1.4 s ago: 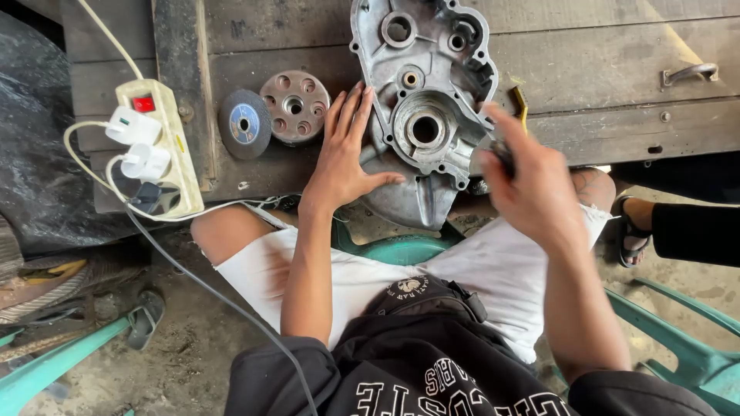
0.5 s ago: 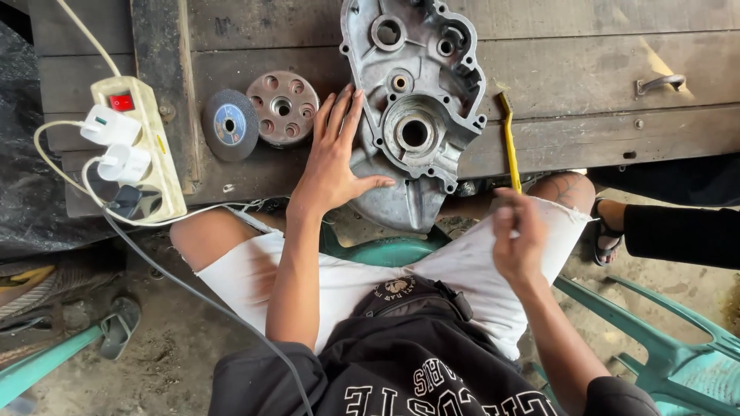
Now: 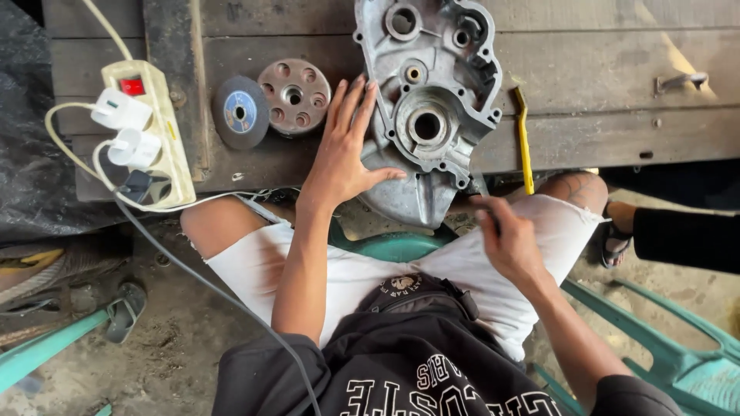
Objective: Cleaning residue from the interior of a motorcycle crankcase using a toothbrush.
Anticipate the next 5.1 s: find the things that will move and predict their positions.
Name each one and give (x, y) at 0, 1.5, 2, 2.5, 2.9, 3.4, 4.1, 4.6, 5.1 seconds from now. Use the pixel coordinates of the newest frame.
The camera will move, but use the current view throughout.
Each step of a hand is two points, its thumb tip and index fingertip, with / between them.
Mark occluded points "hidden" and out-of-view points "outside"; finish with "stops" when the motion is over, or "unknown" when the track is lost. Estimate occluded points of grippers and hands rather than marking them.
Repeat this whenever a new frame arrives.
blue-handled screwdriver: (486, 201) (536, 145) (535, 83) (500, 28) stops
yellow toothbrush: (524, 141) (524, 141) (524, 141) (524, 141) (529, 136) (572, 151) (455, 233) (431, 214) (437, 234)
left hand: (406, 179)/(375, 85) (405, 174)/(377, 97) (406, 174)/(377, 100) (403, 171)/(375, 97) (403, 175)/(375, 103) (403, 174)/(375, 103) (402, 169)/(376, 98) (394, 154)/(376, 99) (385, 147)/(374, 103)
right hand: (480, 215)/(471, 201) (532, 168)/(532, 149) (533, 96)/(526, 79) (519, 30)/(532, 2) (519, 145)/(536, 136) (542, 168)/(552, 164) (459, 264)/(453, 227) (442, 242)/(425, 209) (451, 258)/(431, 227)

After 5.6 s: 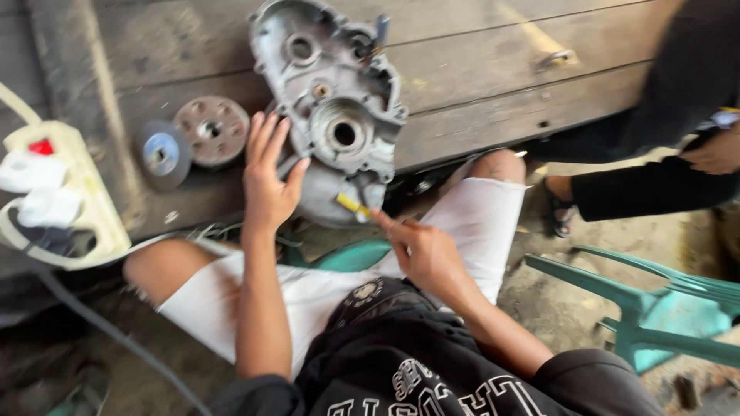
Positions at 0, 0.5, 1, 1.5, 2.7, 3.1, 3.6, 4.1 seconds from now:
yellow toothbrush: (371, 214) (351, 201) (363, 220) (377, 226) (382, 220) stops
left hand: (306, 156)/(286, 121) (304, 157)/(284, 121) (301, 158)/(288, 124) (298, 160)/(285, 129) (306, 163)/(288, 131) (303, 163)/(289, 132) stops
right hand: (394, 241)/(373, 218) (378, 225)/(355, 202) (392, 245)/(365, 215) (404, 252)/(379, 227) (409, 248)/(388, 226) (406, 249)/(384, 221) (406, 248)/(382, 217) (404, 247)/(379, 214)

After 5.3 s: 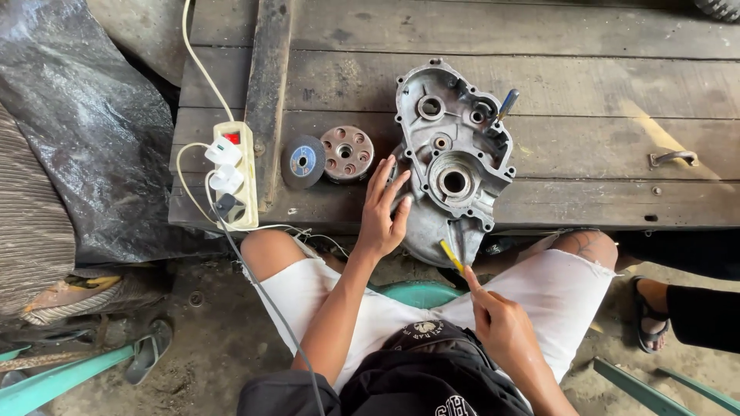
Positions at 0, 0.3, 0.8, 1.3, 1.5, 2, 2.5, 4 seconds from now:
yellow toothbrush: (461, 268) (451, 246) (457, 258) (458, 265) (451, 255) (454, 269) (471, 265) (472, 259)
right hand: (483, 309)/(468, 269) (469, 284)/(456, 246) (472, 293)/(462, 258) (471, 299)/(465, 265) (462, 287)/(457, 255) (466, 301)/(461, 269) (484, 293)/(490, 275) (486, 289)/(486, 268)

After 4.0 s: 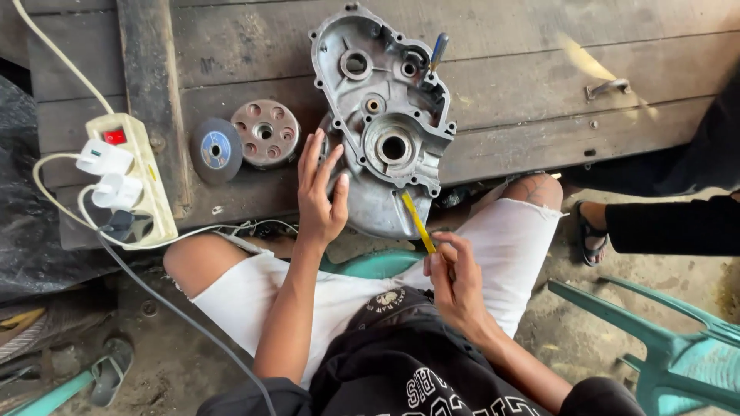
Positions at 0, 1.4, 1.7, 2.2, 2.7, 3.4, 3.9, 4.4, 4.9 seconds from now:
yellow toothbrush: (421, 229) (394, 203) (413, 213) (406, 224) (397, 219) (403, 226) (405, 228) (404, 227) (385, 209)
left hand: (345, 174)/(343, 148) (343, 171)/(342, 144) (345, 174)/(343, 147) (344, 174)/(343, 147) (342, 174)/(341, 148) (343, 174)/(342, 147) (344, 174)/(343, 146) (345, 174)/(344, 147) (331, 169)/(334, 142)
right hand: (439, 257)/(436, 236) (417, 236)/(395, 207) (438, 250)/(417, 216) (430, 257)/(409, 225) (423, 251)/(401, 220) (431, 263)/(406, 224) (430, 260)/(408, 226) (429, 261)/(409, 229) (411, 239)/(388, 212)

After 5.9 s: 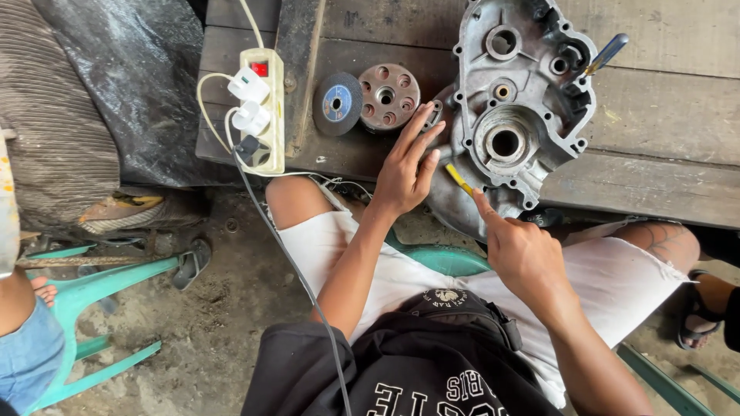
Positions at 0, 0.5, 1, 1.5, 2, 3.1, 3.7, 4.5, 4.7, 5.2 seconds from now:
yellow toothbrush: (473, 192) (470, 194) (478, 201) (484, 209) (488, 219) (488, 225) (484, 186) (479, 160) (479, 156) (538, 235)
left hand: (435, 148)/(447, 123) (428, 165)/(429, 137) stops
right hand: (497, 230)/(476, 194) (493, 231)/(474, 199) (499, 239)/(480, 199) (507, 248)/(486, 207) (510, 259)/(491, 216) (510, 263)/(491, 225) (500, 226)/(487, 191) (493, 196)/(482, 159) (492, 193)/(483, 157) (559, 274)/(545, 240)

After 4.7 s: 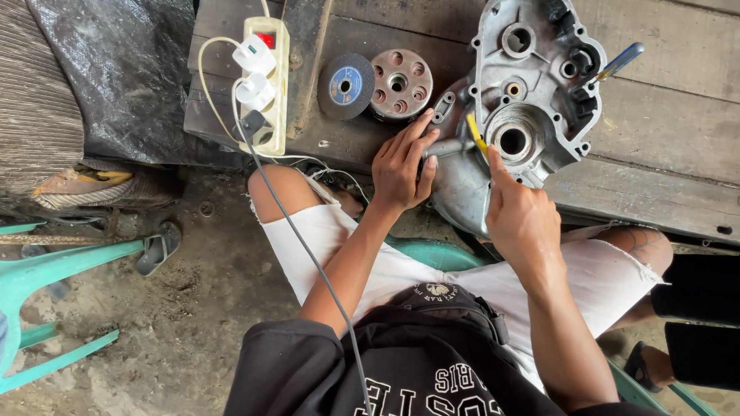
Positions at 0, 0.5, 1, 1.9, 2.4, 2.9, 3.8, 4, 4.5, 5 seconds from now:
yellow toothbrush: (487, 151) (535, 233) (551, 229) (523, 243) (495, 234) (494, 257) (505, 226) (492, 189) (548, 178) (533, 146)
right hand: (498, 189)/(490, 153) (553, 272)/(542, 239) (563, 273)/(555, 234) (530, 286)/(520, 248) (501, 291)/(502, 235) (504, 318)/(502, 255) (518, 266)/(506, 228) (509, 230)/(493, 193) (557, 219)/(546, 189) (543, 178)/(527, 148)

